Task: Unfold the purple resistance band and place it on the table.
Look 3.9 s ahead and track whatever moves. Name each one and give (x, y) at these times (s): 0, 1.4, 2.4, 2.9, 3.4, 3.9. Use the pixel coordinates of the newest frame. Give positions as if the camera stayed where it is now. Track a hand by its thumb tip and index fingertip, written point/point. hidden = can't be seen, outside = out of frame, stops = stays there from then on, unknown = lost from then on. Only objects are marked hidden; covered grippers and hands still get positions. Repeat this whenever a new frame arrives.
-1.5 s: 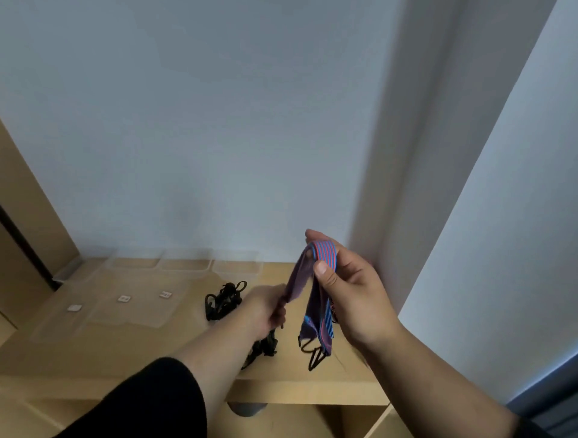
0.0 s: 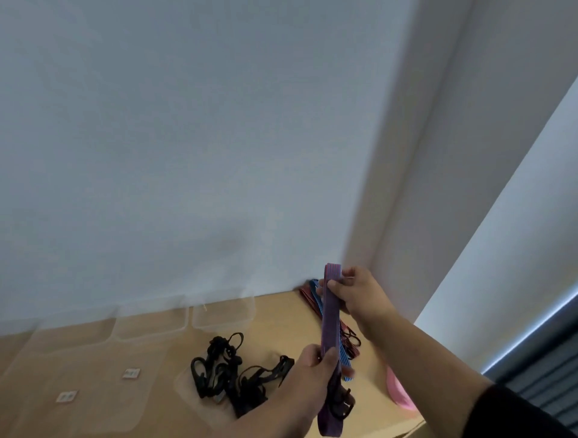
purple striped resistance band: (331, 339) (343, 288) (341, 291) (341, 296) stops
left hand: (332, 349)/(334, 359) (335, 317)/(328, 324) (325, 309)/(328, 312) (319, 331)/(318, 329) (340, 329)/(330, 322) (318, 329)/(311, 321)
right hand: (331, 284)/(336, 275) (318, 289)/(320, 285) (333, 299)/(336, 309) (334, 301)/(335, 308) (338, 317)/(339, 321) (341, 308)/(340, 313)

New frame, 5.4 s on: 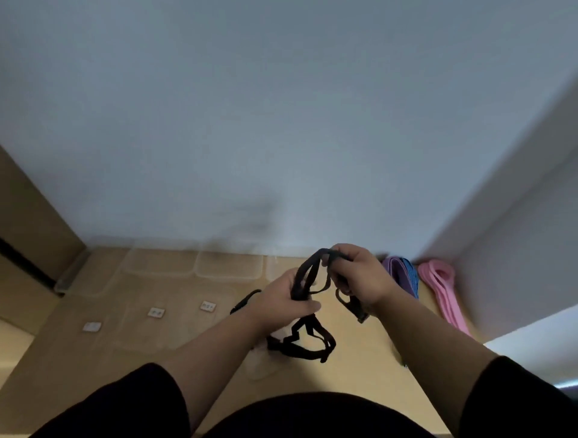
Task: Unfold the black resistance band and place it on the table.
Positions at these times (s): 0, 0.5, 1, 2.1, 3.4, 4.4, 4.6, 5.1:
black hooked strap: (307, 298) (333, 230) (338, 263) (362, 296) (355, 318) (352, 302) stops
black hooked strap: (244, 303) (244, 303) (244, 303) (244, 303) (244, 303) (244, 303) (244, 303) (269, 320)
left hand: (317, 306)/(313, 289) (348, 192)/(366, 165) (339, 176)/(369, 134) (335, 208)/(352, 209) (346, 255)/(352, 252) (302, 249)/(288, 263) (271, 289)/(262, 300) (260, 333)/(261, 322)
right hand: (325, 263)/(325, 269) (337, 240)/(321, 238) (312, 300)/(317, 309) (353, 363)/(358, 353) (359, 356)/(360, 348) (329, 327)/(337, 334) (313, 322)/(318, 338) (289, 328)/(292, 315)

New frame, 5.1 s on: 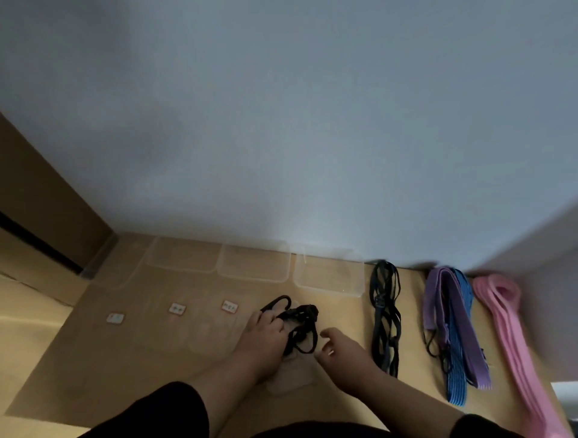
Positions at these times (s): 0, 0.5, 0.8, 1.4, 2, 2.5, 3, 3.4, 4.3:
black hooked strap: (294, 325) (313, 319) (347, 293) (381, 317) (405, 316) (411, 323) (381, 331) (375, 326) (391, 324)
left hand: (283, 345)/(284, 330) (306, 302)/(313, 300) (332, 273)/(333, 278) (389, 300)/(406, 299) (396, 251)/(410, 250) (418, 262)/(424, 261) (394, 272)/(389, 268) (380, 270)/(381, 267) (347, 279)/(351, 276)
right hand: (315, 346)/(319, 329) (311, 332)/(328, 290) (337, 306)/(341, 305) (335, 361)/(338, 326) (389, 378)/(396, 360) (414, 360)/(416, 354) (396, 347)/(400, 354) (384, 357)/(399, 344) (388, 352)/(416, 332)

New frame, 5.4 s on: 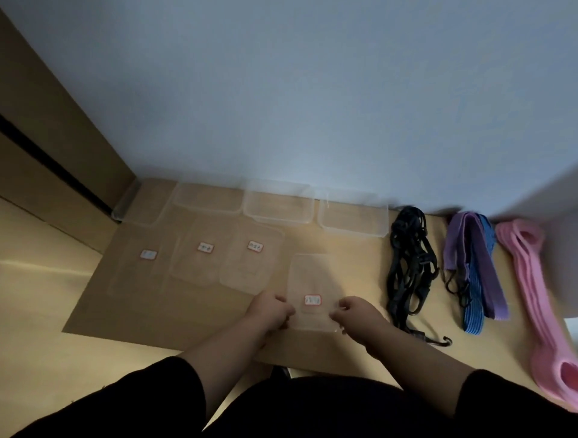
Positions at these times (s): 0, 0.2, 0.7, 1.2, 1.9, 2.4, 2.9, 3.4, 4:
clear plastic lid with label: (313, 293) (319, 288) (321, 252) (313, 265) (330, 211) (300, 247) (294, 284) (299, 301) (299, 300)
transparent storage box: (353, 215) (353, 215) (353, 215) (353, 215) (354, 214) (355, 234) (360, 298) (351, 306) (354, 309)
left hand: (293, 313)/(290, 308) (296, 307)/(290, 307) (294, 267)/(294, 259) (292, 242)/(299, 234) (310, 222)/(315, 220) (281, 254)/(286, 252) (271, 281)/(279, 278) (274, 300)/(268, 308) (350, 282)/(353, 275)
right hand: (333, 312)/(335, 312) (341, 307)/(336, 310) (364, 258)/(362, 258) (350, 220)/(350, 212) (383, 214)/(378, 221) (394, 240)/(390, 249) (392, 268)/(386, 266) (376, 298)/(386, 285) (420, 302)/(419, 286)

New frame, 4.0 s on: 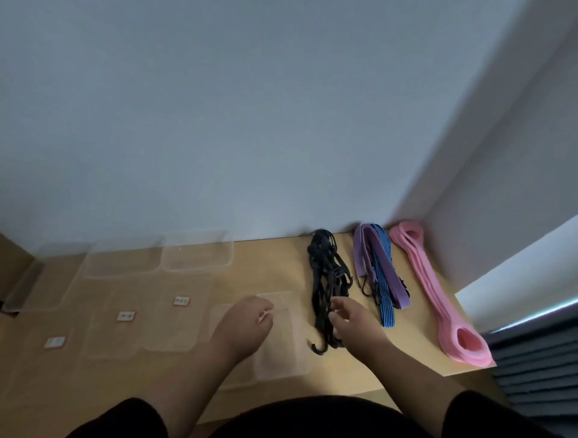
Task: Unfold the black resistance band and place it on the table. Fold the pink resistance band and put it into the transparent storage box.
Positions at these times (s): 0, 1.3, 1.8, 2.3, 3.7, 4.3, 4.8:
pink resistance band: (432, 284) (412, 286) (417, 284) (431, 226) (306, 272) (302, 295) (297, 269)
left hand: (269, 310)/(272, 303) (479, 356)/(476, 348) (482, 320)/(472, 318) (493, 248)/(498, 228) (338, 238)/(354, 243) (326, 295)/(341, 290) (331, 281)/(337, 278)
right hand: (331, 311)/(331, 297) (487, 357)/(472, 342) (494, 316)/(479, 313) (556, 201)/(541, 206) (350, 283)/(334, 267) (322, 265)/(318, 277) (329, 238)/(319, 234)

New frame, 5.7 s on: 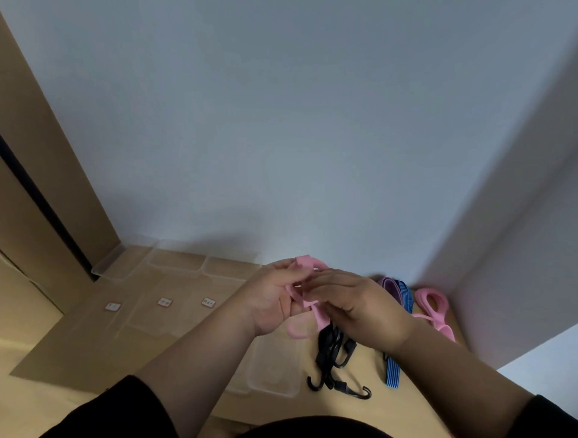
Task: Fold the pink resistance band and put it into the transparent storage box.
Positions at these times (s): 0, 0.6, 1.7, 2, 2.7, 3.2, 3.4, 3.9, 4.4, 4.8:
pink resistance band: (308, 294) (315, 291) (314, 320) (318, 330) (303, 329) (297, 313) (297, 308) (304, 311) (290, 294) (264, 302)
left hand: (311, 266)/(328, 270) (318, 291)/(331, 273) (319, 316)/(328, 320) (328, 319)/(337, 331) (303, 303)/(323, 302) (305, 304)/(312, 294) (303, 317)/(312, 298) (304, 302)/(319, 295) (289, 295)/(302, 282) (268, 309)/(281, 287)
right hand: (319, 296)/(303, 292) (328, 286)/(325, 267) (320, 260)/(312, 262) (320, 267)/(311, 262) (315, 332)/(303, 335) (321, 329)/(313, 328) (315, 320)/(309, 318) (318, 295)/(321, 295) (298, 309)/(295, 299) (267, 311)/(281, 302)

